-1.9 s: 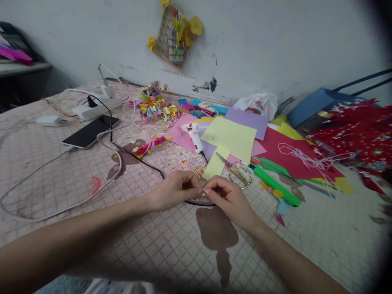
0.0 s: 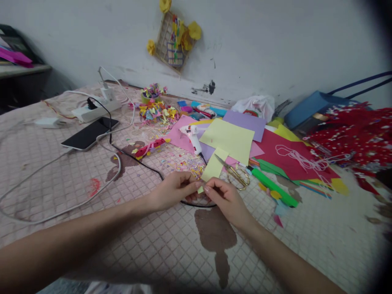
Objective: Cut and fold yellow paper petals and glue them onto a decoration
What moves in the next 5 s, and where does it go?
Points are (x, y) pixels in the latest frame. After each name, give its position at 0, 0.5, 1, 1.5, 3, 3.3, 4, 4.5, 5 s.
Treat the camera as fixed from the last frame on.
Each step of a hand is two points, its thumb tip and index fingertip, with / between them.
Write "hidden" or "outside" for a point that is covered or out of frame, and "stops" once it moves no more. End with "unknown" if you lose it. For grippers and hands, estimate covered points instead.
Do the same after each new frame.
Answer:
gold-handled scissors: (231, 170) (231, 170) (231, 170) (231, 170) (219, 178) stops

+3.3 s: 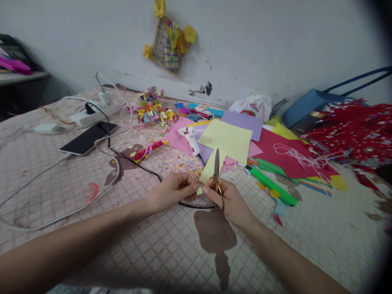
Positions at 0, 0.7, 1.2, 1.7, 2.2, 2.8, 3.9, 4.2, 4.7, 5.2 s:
small folded yellow paper piece: (200, 190) (199, 191) (198, 188) (200, 191) (198, 181) (200, 168) (200, 160) stops
gold-handled scissors: (216, 179) (216, 179) (216, 180) (216, 180) (218, 177) (215, 183) (208, 185) stops
left hand: (203, 187)/(196, 192) (202, 188)/(195, 191) (204, 193)/(197, 196) (202, 190)/(196, 193) (199, 179)/(194, 183) (200, 166)/(194, 170) stops
right hand: (204, 187)/(206, 193) (202, 188)/(205, 195) (202, 189)/(204, 196) (202, 188)/(204, 195) (208, 182)/(209, 192) (212, 184)/(211, 198) (202, 188)/(206, 199) stops

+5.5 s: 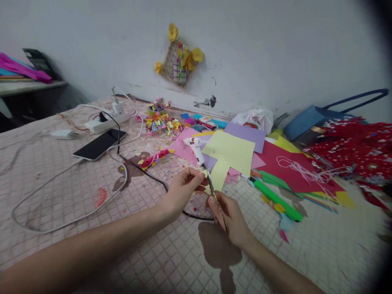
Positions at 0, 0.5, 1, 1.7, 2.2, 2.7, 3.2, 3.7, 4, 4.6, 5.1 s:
right hand: (208, 198)/(211, 211) (208, 199)/(212, 211) (209, 198)/(213, 211) (208, 199)/(214, 212) (209, 199)/(213, 212) (208, 199)/(214, 213) (208, 200)/(215, 214) (210, 201)/(218, 214) stops

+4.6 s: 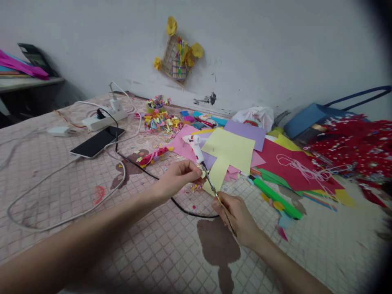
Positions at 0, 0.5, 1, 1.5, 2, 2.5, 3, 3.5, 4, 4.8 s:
small folded yellow paper piece: (203, 174) (200, 170) (201, 175) (202, 174) (202, 174) (205, 182) (207, 186) (210, 196) (212, 200) (212, 200)
gold-handled scissors: (216, 194) (215, 194) (220, 196) (220, 196) (219, 196) (227, 184) (231, 178) (238, 182) stops
left hand: (205, 173)/(200, 177) (200, 169)/(196, 172) (203, 175)/(198, 176) (203, 174)/(198, 176) (203, 175)/(198, 176) (207, 181)/(203, 183) (209, 185)/(204, 187) (214, 196)/(208, 189) (215, 200)/(209, 195) (216, 201)/(209, 194)
right hand: (210, 200)/(220, 214) (213, 199)/(217, 215) (218, 202)/(225, 217) (215, 201)/(226, 216) (220, 199)/(224, 217) (224, 187)/(222, 200) (230, 187)/(235, 190) (221, 192)/(216, 193) (215, 197)/(214, 204) (214, 201)/(214, 202)

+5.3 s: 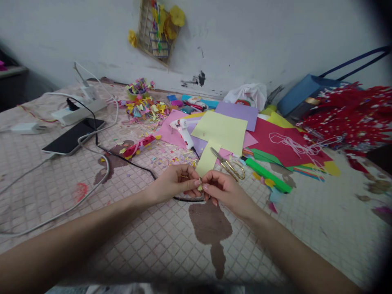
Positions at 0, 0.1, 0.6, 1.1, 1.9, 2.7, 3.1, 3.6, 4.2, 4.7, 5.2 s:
small folded yellow paper piece: (200, 185) (200, 187) (200, 187) (199, 186) (199, 189) (197, 188) (196, 189) (191, 194) (187, 202) stops
black glue gun power cord: (152, 172) (152, 172) (152, 172) (152, 172) (152, 172) (152, 172) (152, 172) (151, 172) (161, 160) stops
left hand: (203, 184)/(200, 182) (203, 184)/(199, 182) (203, 185)/(199, 184) (201, 185)/(200, 183) (201, 187)/(199, 186) (199, 186)/(197, 184) (199, 187)/(197, 183) (193, 193)/(193, 187) (188, 199)/(187, 197) (186, 198)/(186, 195) (181, 198)/(183, 200)
right hand: (202, 186)/(203, 187) (201, 186)/(202, 187) (201, 187)/(202, 189) (203, 183)/(204, 188) (202, 185)/(203, 191) (202, 185)/(201, 184) (203, 190)/(200, 186) (197, 195)/(191, 195) (201, 177)/(202, 182) (195, 200)/(189, 203) (190, 203)/(189, 207)

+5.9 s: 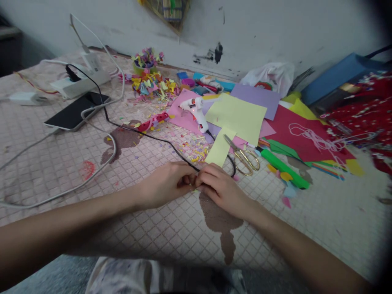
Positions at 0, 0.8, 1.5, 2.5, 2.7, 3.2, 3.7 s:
left hand: (190, 186)/(191, 189) (187, 184)/(191, 186) (187, 185)/(193, 180) (191, 187)/(193, 182) (191, 187)/(193, 180) (185, 201)/(195, 198) (184, 203)/(194, 199)
right hand: (199, 186)/(198, 191) (197, 185)/(197, 188) (196, 185)/(196, 187) (197, 183)/(196, 183) stops

